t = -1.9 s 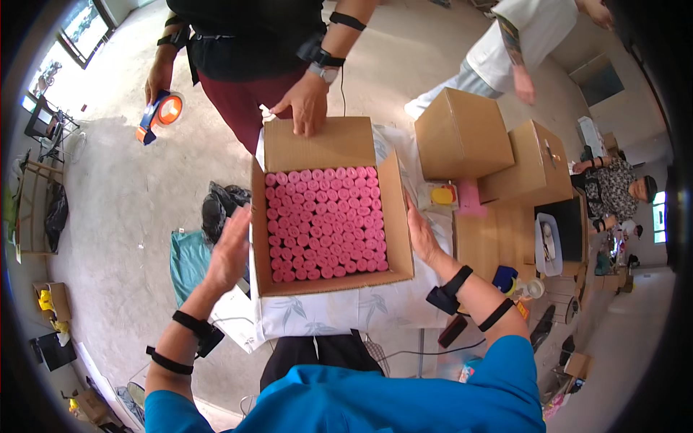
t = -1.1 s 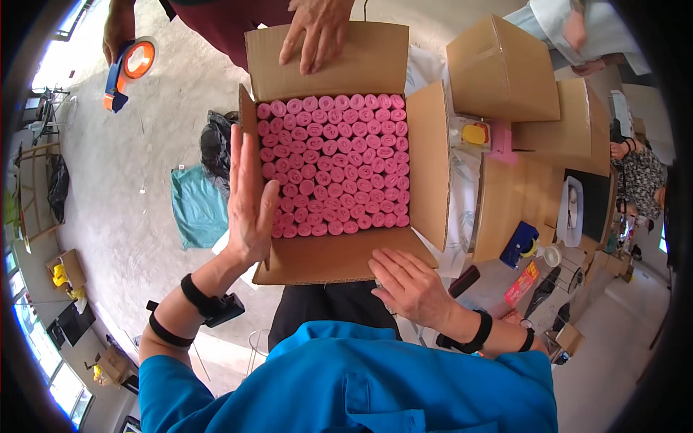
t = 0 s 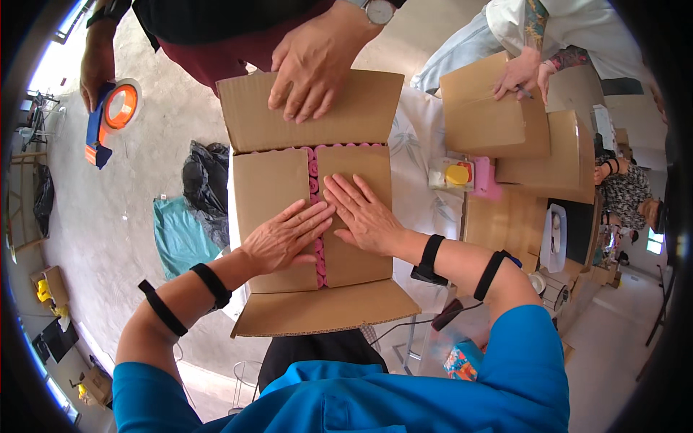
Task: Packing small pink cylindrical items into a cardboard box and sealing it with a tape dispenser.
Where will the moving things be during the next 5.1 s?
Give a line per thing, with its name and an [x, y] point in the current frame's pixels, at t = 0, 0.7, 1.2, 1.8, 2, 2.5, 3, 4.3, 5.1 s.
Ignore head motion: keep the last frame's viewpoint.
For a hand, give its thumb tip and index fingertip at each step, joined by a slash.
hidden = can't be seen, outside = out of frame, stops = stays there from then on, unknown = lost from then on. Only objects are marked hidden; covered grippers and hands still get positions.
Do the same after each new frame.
left hand: [314, 263]/[332, 220] [319, 246]/[333, 217] [302, 236]/[327, 206] [307, 205]/[325, 175] [301, 204]/[314, 172] [293, 277]/[257, 247] [297, 266]/[279, 265] [323, 235]/[311, 208] [319, 217]/[309, 188]
right hand: [339, 234]/[328, 191] [356, 174]/[347, 161] [339, 202]/[325, 181] [325, 330]/[324, 306] [310, 255]/[320, 224] [325, 222]/[333, 190] [329, 232]/[320, 199] [304, 153]/[320, 139] [419, 185]/[408, 171]

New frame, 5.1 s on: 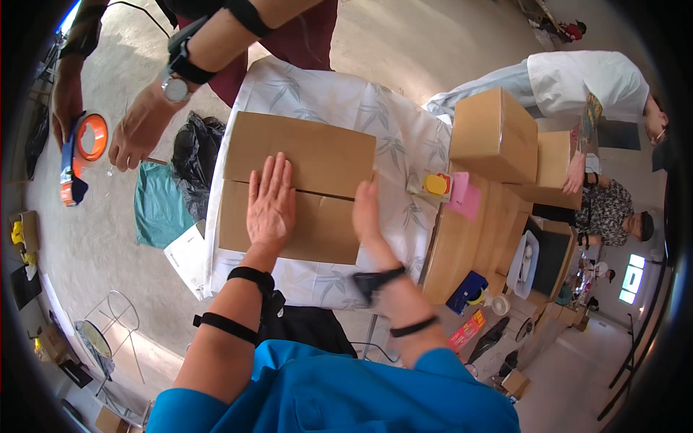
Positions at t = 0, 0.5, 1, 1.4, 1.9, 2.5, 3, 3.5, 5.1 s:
cardboard box of pink rolls: [298, 189] [289, 193] [288, 188] [284, 180] [285, 185] [287, 188] [288, 186] [298, 178] [284, 175]
left hand: [291, 190]/[287, 161] [280, 193]/[275, 164] [297, 194]/[294, 163] [300, 188]/[292, 154] [305, 196]/[296, 162] [315, 191]/[295, 162] [315, 173]/[320, 145] [339, 177]/[328, 151] unknown
right hand: [390, 177]/[382, 166] [394, 164]/[402, 155] [303, 161]/[308, 134] [305, 147]/[313, 122] [309, 140]/[318, 118] [307, 175]/[309, 140] [309, 176]/[317, 141] [327, 168]/[319, 142] [304, 172]/[310, 149]

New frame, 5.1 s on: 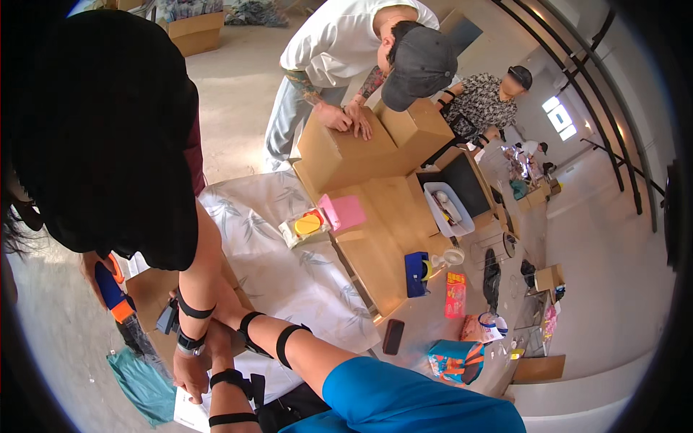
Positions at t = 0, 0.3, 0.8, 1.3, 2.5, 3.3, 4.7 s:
cardboard box of pink rolls: [182, 303] [182, 304] [190, 310] [186, 314] [197, 306] [201, 308] hidden
right hand: [191, 293]/[187, 273] [188, 295]/[184, 270] [194, 293]/[190, 271] [188, 294]/[183, 272] [203, 285]/[199, 269] [205, 280]/[192, 264] unknown

